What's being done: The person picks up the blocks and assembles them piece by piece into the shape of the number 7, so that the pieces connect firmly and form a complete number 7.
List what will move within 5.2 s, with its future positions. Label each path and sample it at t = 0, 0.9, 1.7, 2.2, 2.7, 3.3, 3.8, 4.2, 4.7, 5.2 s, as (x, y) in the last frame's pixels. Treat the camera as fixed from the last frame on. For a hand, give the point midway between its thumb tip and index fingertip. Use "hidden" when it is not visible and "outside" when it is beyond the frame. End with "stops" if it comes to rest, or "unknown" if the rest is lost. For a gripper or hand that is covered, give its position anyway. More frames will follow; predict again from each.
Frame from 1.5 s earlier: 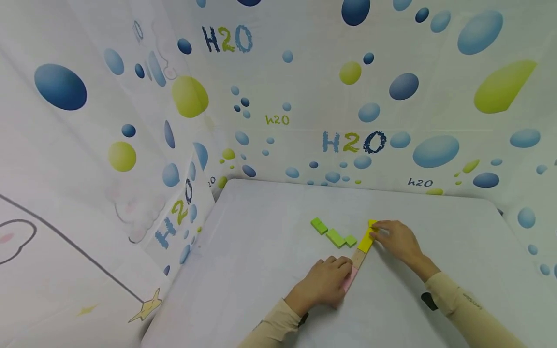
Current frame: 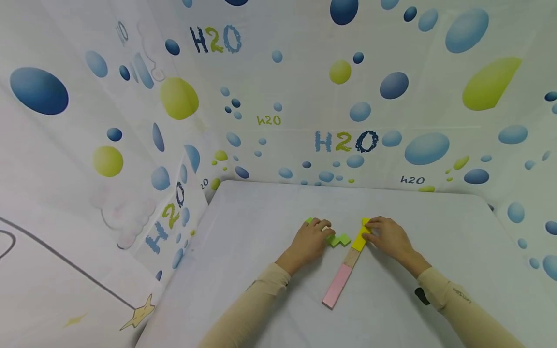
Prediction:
light green rectangular block: (333, 241) (332, 237) (335, 231) (337, 228) (341, 225) (346, 224) (350, 223) (353, 222) stops
left hand: (322, 235) (322, 233) (325, 229) (327, 227) (332, 224) (336, 223) (340, 222) (343, 221) stops

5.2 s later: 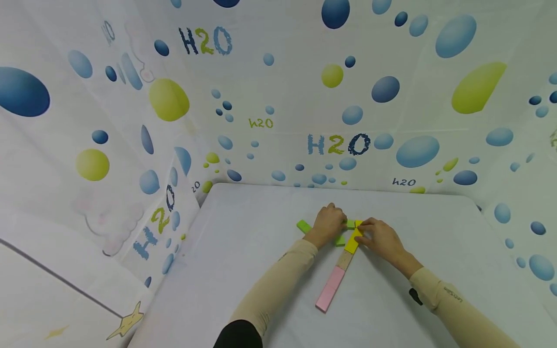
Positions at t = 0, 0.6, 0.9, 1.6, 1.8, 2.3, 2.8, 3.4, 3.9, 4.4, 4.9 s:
left hand: (340, 224) (340, 224) (340, 224) (341, 224) (341, 224) (341, 224) (341, 224) (321, 219) (303, 220) (296, 224) (295, 223)

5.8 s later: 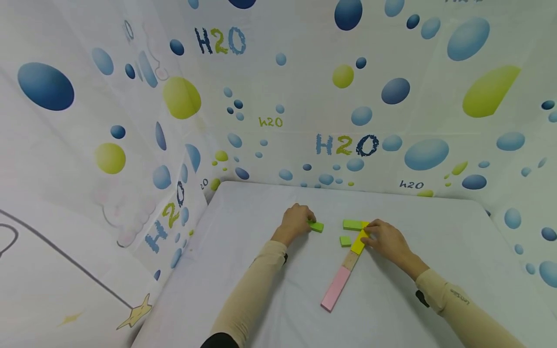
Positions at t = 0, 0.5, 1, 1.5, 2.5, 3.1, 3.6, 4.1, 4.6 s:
green rectangular block: (316, 226) (319, 225) (321, 225) (323, 224) (329, 224) (332, 224) stops
left hand: (305, 224) (309, 225) (311, 224) (314, 224) (320, 224) (322, 224) stops

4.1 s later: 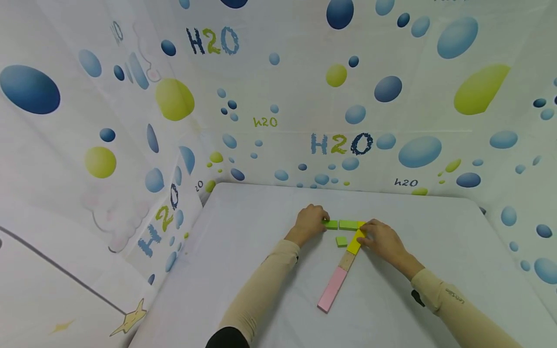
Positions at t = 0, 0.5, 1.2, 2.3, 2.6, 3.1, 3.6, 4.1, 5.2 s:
left hand: (321, 224) (321, 224) (321, 224) (322, 224) (322, 224) (322, 224) (323, 222) (330, 229) (339, 241)

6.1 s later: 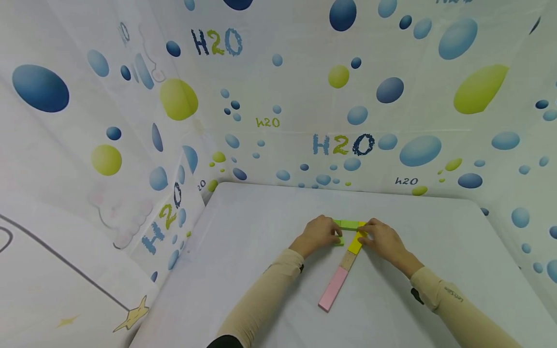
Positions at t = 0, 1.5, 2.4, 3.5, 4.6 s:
small green square block: (339, 241) (326, 238) (320, 235) (316, 229) (318, 224)
left hand: (334, 238) (321, 235) (315, 233) (311, 226) (312, 222)

